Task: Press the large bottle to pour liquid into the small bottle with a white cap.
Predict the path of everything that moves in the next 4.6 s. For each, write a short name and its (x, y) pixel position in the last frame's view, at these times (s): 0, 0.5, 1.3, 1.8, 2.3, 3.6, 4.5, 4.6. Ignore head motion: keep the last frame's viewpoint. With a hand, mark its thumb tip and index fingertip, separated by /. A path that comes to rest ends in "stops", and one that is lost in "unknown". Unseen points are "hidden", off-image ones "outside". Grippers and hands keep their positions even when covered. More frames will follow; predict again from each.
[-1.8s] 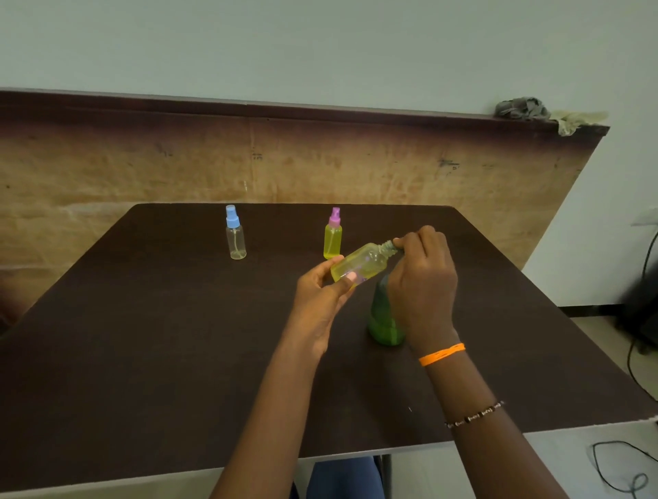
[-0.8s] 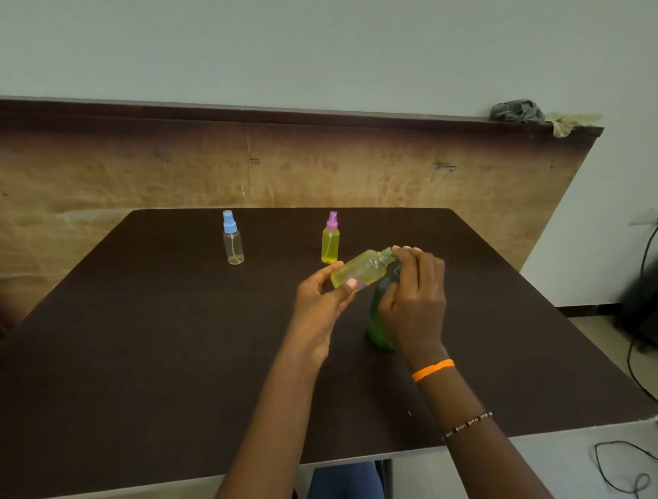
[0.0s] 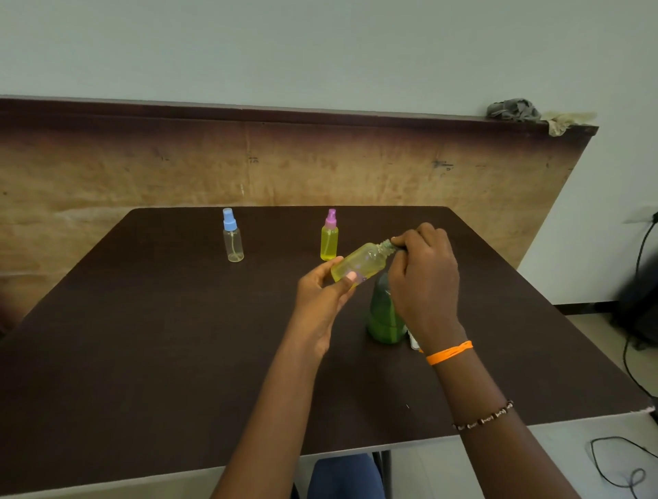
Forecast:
right hand: (409, 249)/(398, 245) (410, 255)/(398, 245) (414, 249)/(401, 248) (414, 249)/(400, 249) (410, 247)/(400, 250) (410, 259)/(403, 248) (422, 257)/(404, 247) (423, 260)/(405, 247)

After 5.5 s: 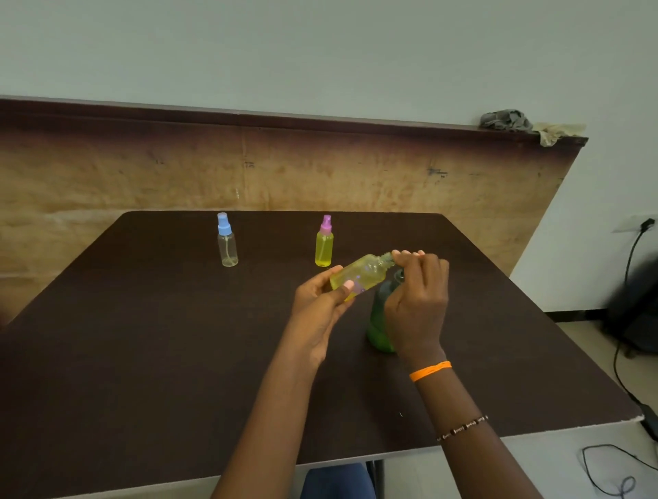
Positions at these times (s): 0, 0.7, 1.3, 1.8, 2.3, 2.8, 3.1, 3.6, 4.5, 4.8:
right hand: (417, 265)/(400, 255) (410, 264)/(400, 254) (410, 265)/(401, 253) (412, 271)/(400, 254) (412, 274)/(404, 254) (415, 277)/(404, 255) (410, 259)/(403, 253) (404, 264)/(401, 253) (400, 275)/(401, 249) (408, 281)/(407, 252)

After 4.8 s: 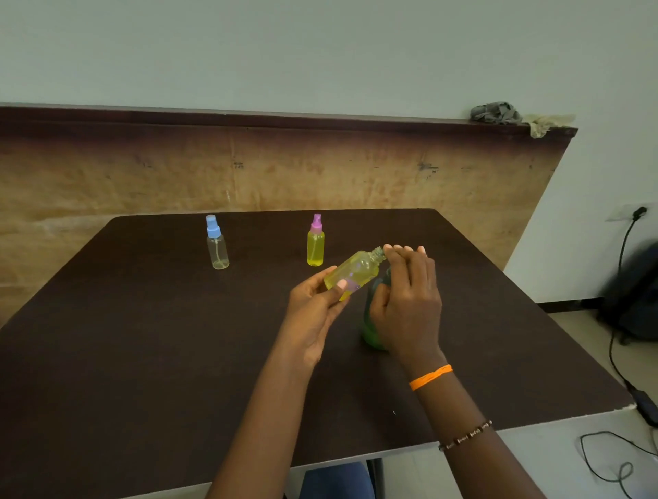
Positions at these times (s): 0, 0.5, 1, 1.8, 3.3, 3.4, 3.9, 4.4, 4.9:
right hand: (397, 278)/(395, 249) (395, 283)/(397, 247) (399, 277)/(393, 247) (413, 261)/(396, 252) (411, 258)/(396, 252) (407, 252)/(395, 251) (405, 257)/(391, 249) (405, 256)/(392, 248) (403, 250)/(390, 246)

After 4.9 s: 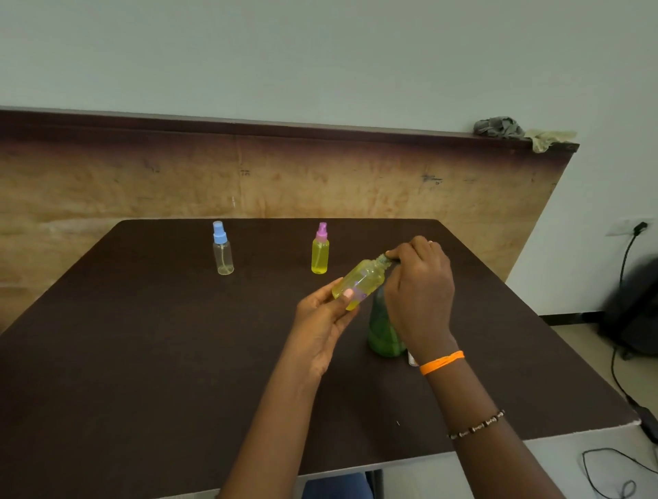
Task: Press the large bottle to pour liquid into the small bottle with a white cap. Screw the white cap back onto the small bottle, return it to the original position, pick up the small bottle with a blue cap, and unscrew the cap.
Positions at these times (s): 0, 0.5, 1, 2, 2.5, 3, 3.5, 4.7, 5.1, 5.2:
white spray cap with tube: (412, 360) (412, 360) (412, 360) (412, 360) (412, 360) (412, 360) (412, 360) (443, 355) (471, 296) (478, 271)
left hand: (352, 292)/(352, 279) (356, 293)/(353, 280) (360, 292)/(357, 279) (361, 298)/(362, 285) (362, 298)/(364, 286) (362, 298)/(364, 286) (362, 297)/(365, 288) (343, 301)/(351, 285) stops
right hand: (410, 260)/(396, 256) (423, 256)/(406, 261) (425, 256)/(406, 261) (414, 261)/(400, 265) (414, 263)/(402, 268) (419, 260)/(405, 267) (416, 258)/(406, 266) (437, 354)/(443, 340) (459, 290)/(460, 276) (465, 263)/(463, 249)

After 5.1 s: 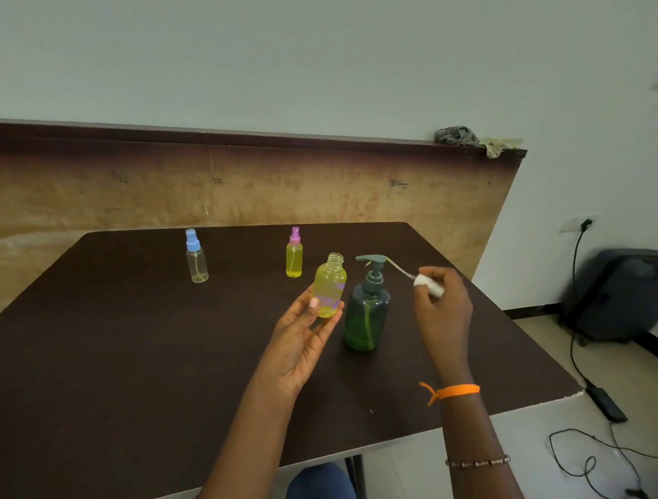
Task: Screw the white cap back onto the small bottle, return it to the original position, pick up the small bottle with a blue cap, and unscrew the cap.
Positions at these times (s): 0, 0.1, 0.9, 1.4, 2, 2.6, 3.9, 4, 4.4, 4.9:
small bottle with purple label: (329, 286) (326, 283) (292, 281) (292, 284) (294, 269) (292, 268) (280, 249) (282, 247) (271, 238) (260, 245)
white spray cap with tube: (428, 285) (430, 261) (334, 218) (298, 242) (304, 237) (291, 221) (274, 197) (274, 192) (284, 186) (273, 200)
left hand: (318, 298)/(326, 283) (317, 295)/(323, 281) (283, 294)/(287, 279) (278, 293)/(290, 282) (281, 278)/(285, 263) (277, 274)/(297, 271) (270, 258)/(299, 258) (282, 258)/(295, 252) (292, 255)/(262, 234) (281, 258)/(254, 239)
right hand: (421, 283)/(420, 270) (424, 257)/(420, 245) (337, 225)/(332, 219) (316, 251)/(296, 246) (287, 226)/(299, 232) (290, 238)/(290, 232) (277, 198)/(266, 218) (275, 198)/(267, 217) (272, 191)/(282, 213) (261, 210)/(264, 219)

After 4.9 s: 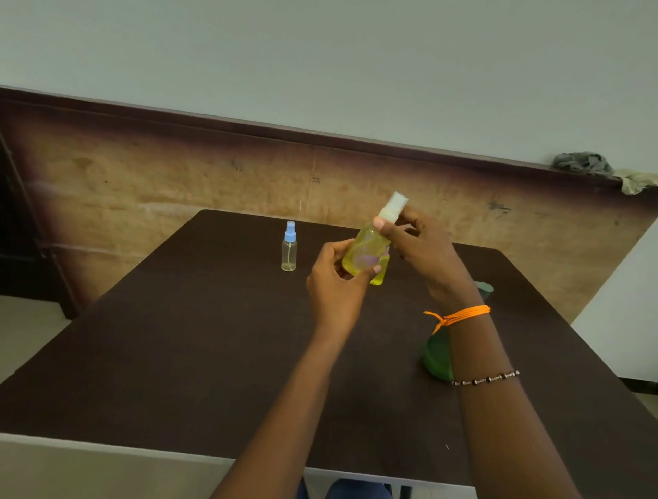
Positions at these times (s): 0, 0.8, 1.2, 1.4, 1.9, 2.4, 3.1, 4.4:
small bottle with purple label: (367, 250) (335, 262) stops
white spray cap with tube: (392, 209) (340, 239) (336, 241) stops
small clear empty bottle: (289, 256) (289, 251) (288, 254) (292, 254) (311, 265) (358, 279) (389, 294) (408, 312)
blue spray cap with tube: (290, 230) (289, 230) (290, 232) (294, 234) (329, 234) (387, 246) (415, 257) (509, 321)
left hand: (382, 266)/(361, 243) (300, 258)/(289, 243) (302, 264)/(285, 245) (299, 259)/(291, 248) (325, 277)/(315, 256) (364, 287)/(363, 261) (388, 291)/(391, 277) (406, 317)/(409, 296)
right hand: (374, 216)/(374, 225) (325, 263)/(337, 248) (322, 265)/(336, 249) (319, 264)/(341, 248) (314, 234)/(342, 262) (366, 240)/(392, 276) (404, 259)/(403, 251) (496, 321)/(503, 309)

